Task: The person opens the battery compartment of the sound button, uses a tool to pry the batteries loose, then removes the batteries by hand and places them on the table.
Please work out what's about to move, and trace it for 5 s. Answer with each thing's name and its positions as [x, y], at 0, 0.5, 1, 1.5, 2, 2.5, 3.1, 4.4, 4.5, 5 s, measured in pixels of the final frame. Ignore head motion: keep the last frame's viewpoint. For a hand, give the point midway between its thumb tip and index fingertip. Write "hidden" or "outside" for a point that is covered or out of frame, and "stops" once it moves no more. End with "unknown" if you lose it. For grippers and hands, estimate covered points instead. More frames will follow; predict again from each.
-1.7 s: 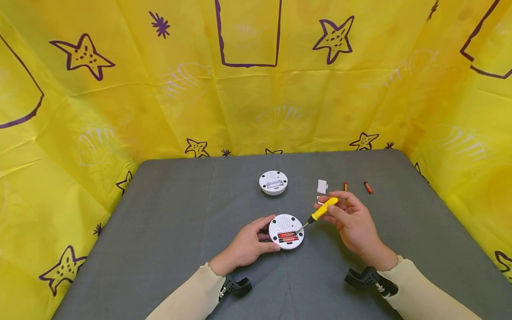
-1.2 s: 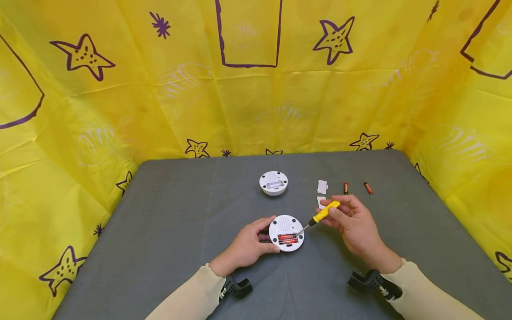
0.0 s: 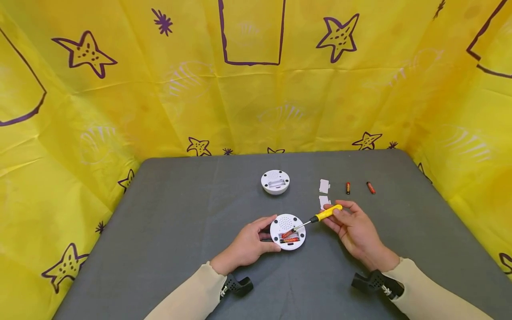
yellow-handled screwdriver: [322, 215] [325, 216] [330, 213] [327, 219] [326, 221] [325, 220] [319, 224] [323, 219] [326, 217] [333, 214]
right hand: [333, 207] [337, 208] [344, 205] [336, 209] [335, 211] [332, 213] [324, 218] [336, 212] [339, 210] [348, 208]

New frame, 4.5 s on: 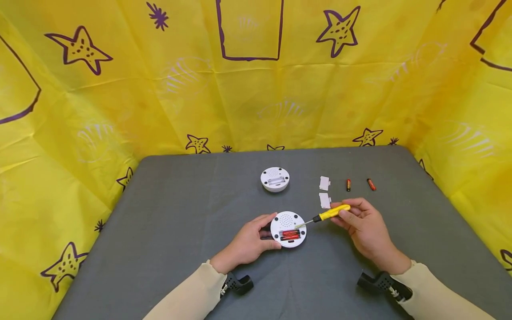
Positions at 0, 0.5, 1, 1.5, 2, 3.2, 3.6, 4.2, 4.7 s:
yellow-handled screwdriver: [326, 215] [333, 212] [371, 186] [410, 188] [421, 198] [414, 205] stops
right hand: [339, 208] [348, 205] [386, 200] [416, 194] [423, 204] [421, 208] [439, 166] [330, 206] [302, 231]

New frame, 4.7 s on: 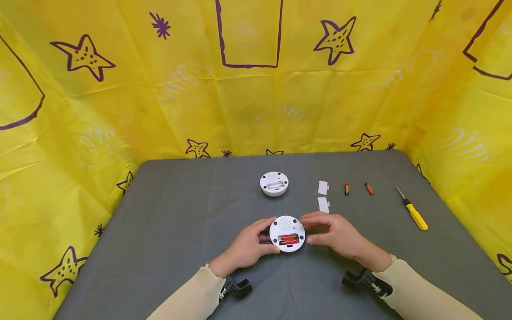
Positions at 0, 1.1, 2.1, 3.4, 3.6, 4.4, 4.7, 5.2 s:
red battery: [290, 237] [290, 237] [291, 236] [329, 208] [341, 204] [383, 205] [381, 204] [378, 205]
right hand: [301, 234] [293, 239] [294, 236] [325, 202] [339, 201] [377, 202] stops

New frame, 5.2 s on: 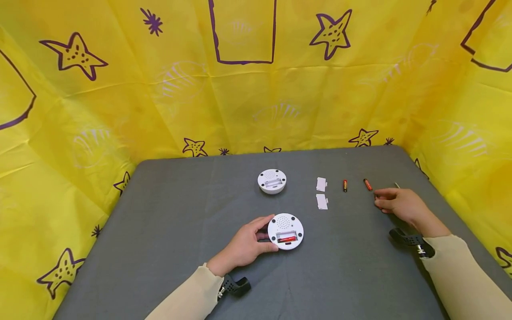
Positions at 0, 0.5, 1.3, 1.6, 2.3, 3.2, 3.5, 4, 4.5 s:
red battery: [287, 239] [287, 239] [287, 239] [287, 239] [287, 239] [287, 239] [287, 240] [289, 237] [297, 228]
right hand: [373, 199] [376, 198] [369, 180] [332, 201] [298, 234] [288, 241] [289, 243] [291, 238] [296, 228]

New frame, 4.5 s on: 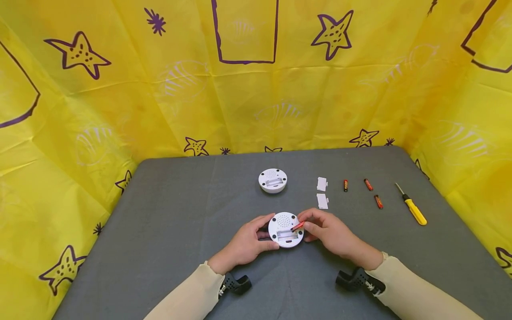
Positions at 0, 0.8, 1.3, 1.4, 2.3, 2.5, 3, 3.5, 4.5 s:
red battery: [298, 227] [311, 215] [326, 204] [330, 201] [360, 198] [359, 199] [356, 199] stops
right hand: [297, 227] [311, 209] [320, 198] [325, 197] [358, 192] [358, 194] [352, 197] [352, 195] [290, 224]

